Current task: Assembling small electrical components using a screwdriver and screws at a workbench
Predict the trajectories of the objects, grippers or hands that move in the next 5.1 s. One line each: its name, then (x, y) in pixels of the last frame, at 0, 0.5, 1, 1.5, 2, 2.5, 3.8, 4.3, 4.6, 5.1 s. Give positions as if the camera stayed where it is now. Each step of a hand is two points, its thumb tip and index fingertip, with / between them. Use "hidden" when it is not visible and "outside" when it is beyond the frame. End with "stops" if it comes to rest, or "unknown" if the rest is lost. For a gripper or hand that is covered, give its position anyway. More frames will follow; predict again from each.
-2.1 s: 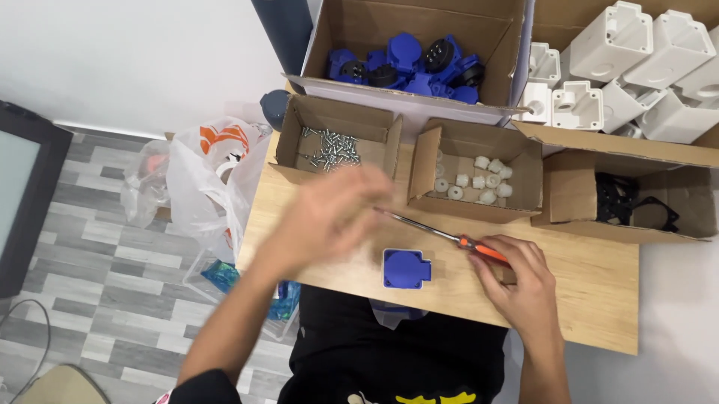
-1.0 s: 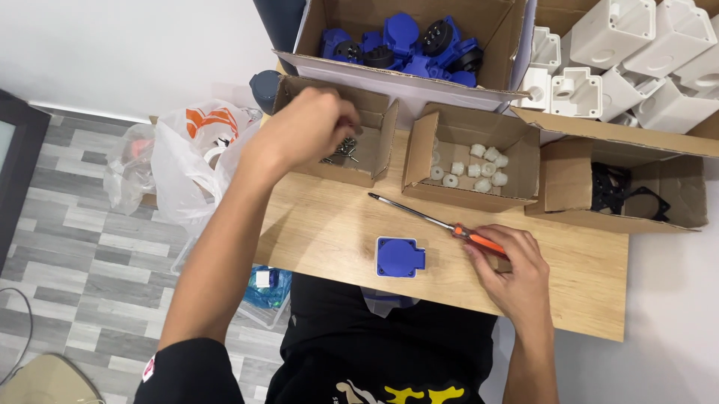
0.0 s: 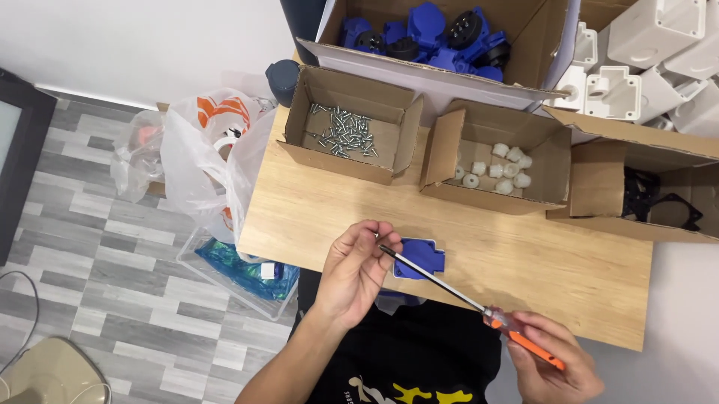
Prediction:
orange-handled screwdriver: (481, 309) (476, 306) (463, 311) (471, 330) (605, 343) (579, 321) (511, 263) (513, 265) stops
blue-lidded socket on white housing: (418, 258) (418, 258) (418, 258) (418, 258) (418, 258) (416, 257) (431, 240) stops
small silver screw: (379, 237) (374, 234) (369, 237) (361, 261) (423, 273) (440, 272) (451, 255) hidden hidden hidden
left hand: (369, 234)/(379, 227) (366, 235)/(375, 227) (362, 236)/(371, 233) (352, 258)/(361, 254) (421, 297)/(415, 250) (424, 281)/(428, 259) (446, 261)/(452, 229) stops
right hand: (510, 339)/(527, 328) (500, 338)/(518, 327) (484, 346)/(498, 334) (508, 371)/(513, 361) (716, 372)/(679, 355) outside/(689, 326) (532, 286)/(602, 258) (513, 304)/(574, 262) (543, 296)/(603, 266) (490, 303)/(589, 262)

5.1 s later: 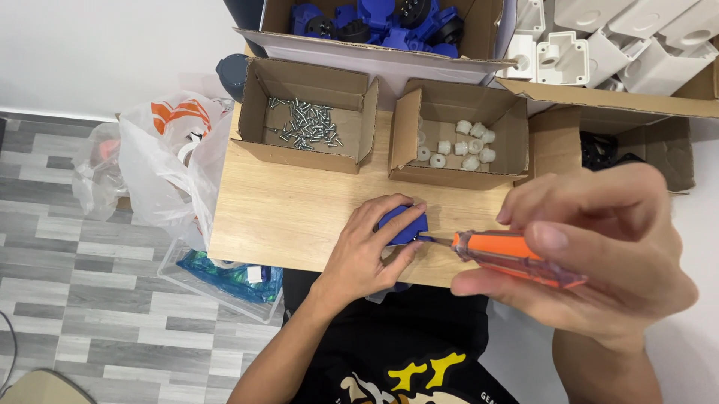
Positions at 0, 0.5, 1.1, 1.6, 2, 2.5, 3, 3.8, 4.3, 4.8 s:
right hand: (456, 283)/(541, 232) (492, 263)/(552, 202) (494, 254)/(542, 194) (452, 259)/(549, 208) (497, 265)/(541, 204) (452, 267)/(527, 233) (485, 291)/(530, 229) (499, 265)/(539, 235) (473, 287)/(519, 235) (465, 279)/(520, 248)

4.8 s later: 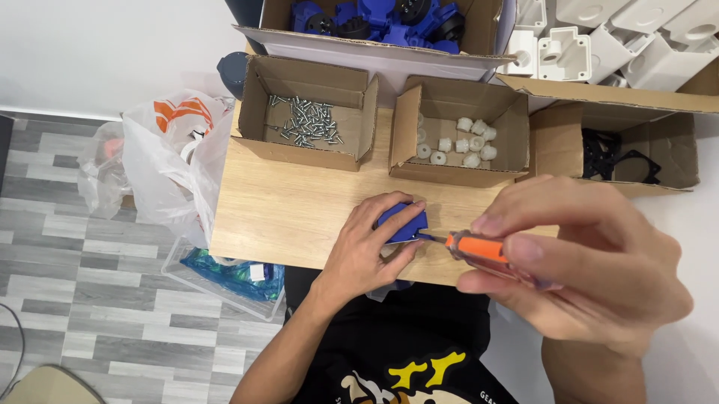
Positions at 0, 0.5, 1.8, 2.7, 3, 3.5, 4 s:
orange-handled screwdriver: (467, 247) (465, 253) (463, 256) (462, 257) (465, 251) (467, 260) (452, 252)
right hand: (462, 275)/(517, 244) (507, 280)/(511, 237) (455, 292)/(494, 238) (453, 293)/(515, 222) (436, 251)/(498, 232) (517, 284)/(489, 254) (440, 286)/(473, 242)

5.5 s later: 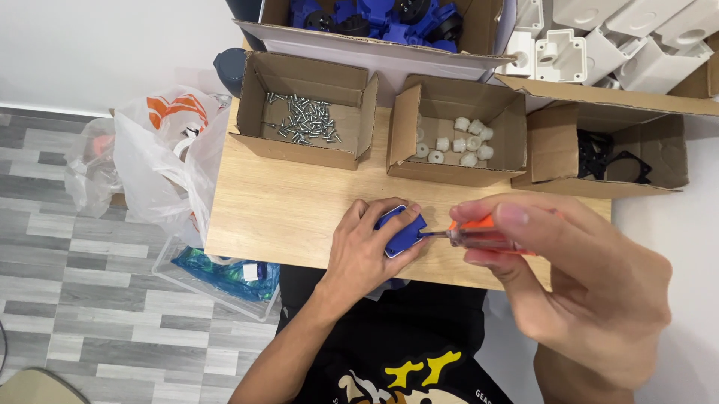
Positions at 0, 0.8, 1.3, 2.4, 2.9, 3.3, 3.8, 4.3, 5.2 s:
orange-handled screwdriver: (467, 233) (537, 261) (483, 144) (444, 111) (514, 255) (494, 272) (492, 275) (483, 288) (474, 311)
small silver screw: hidden hidden hidden (330, 105) (362, 231) (356, 251) (355, 256) (355, 272) (393, 327)
left hand: (430, 241)/(417, 208) (428, 241)/(417, 210) (431, 239)/(422, 205) (434, 248)/(424, 210) (365, 248)/(351, 212) (365, 255)/(366, 244) (363, 260)/(359, 256) (360, 279)/(360, 273) (404, 336)/(407, 313)
right hand: (493, 254)/(505, 216) (572, 309)/(547, 239) (525, 167)/(550, 129) (475, 130)/(559, 101) (581, 281)/(647, 271) (546, 291)/(603, 283) (540, 294)/(597, 284) (524, 311)/(569, 295) (498, 335)/(542, 278)

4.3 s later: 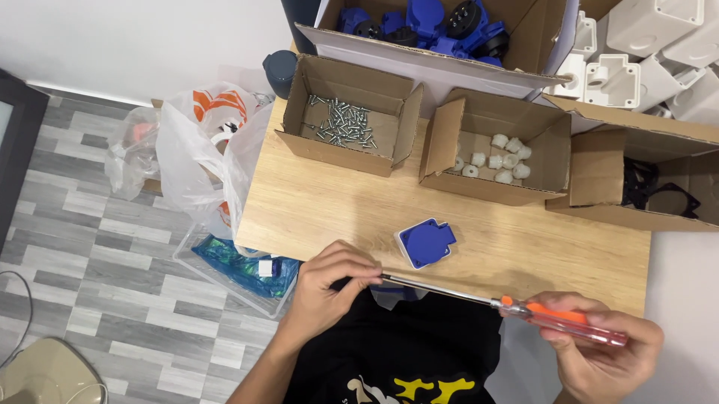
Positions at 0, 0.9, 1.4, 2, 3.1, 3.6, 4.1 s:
orange-handled screwdriver: (506, 305) (498, 326) (402, 323) (322, 300) (450, 232) hidden hidden
blue-lidded socket on white housing: (426, 242) (426, 242) (426, 242) (423, 238) (441, 235) (440, 225) (425, 209)
small silver screw: (377, 275) (409, 335) (409, 327) (408, 309) hidden hidden hidden
left hand: (382, 282)/(382, 276) (420, 345)/(425, 322) (413, 340)/(408, 296) (332, 326)/(224, 293) (462, 248)/(472, 193) unknown
right hand: (548, 333)/(598, 322) (521, 354)/(574, 299) (396, 341)/(401, 305) (420, 264)/(427, 214) (428, 251)/(446, 210) stops

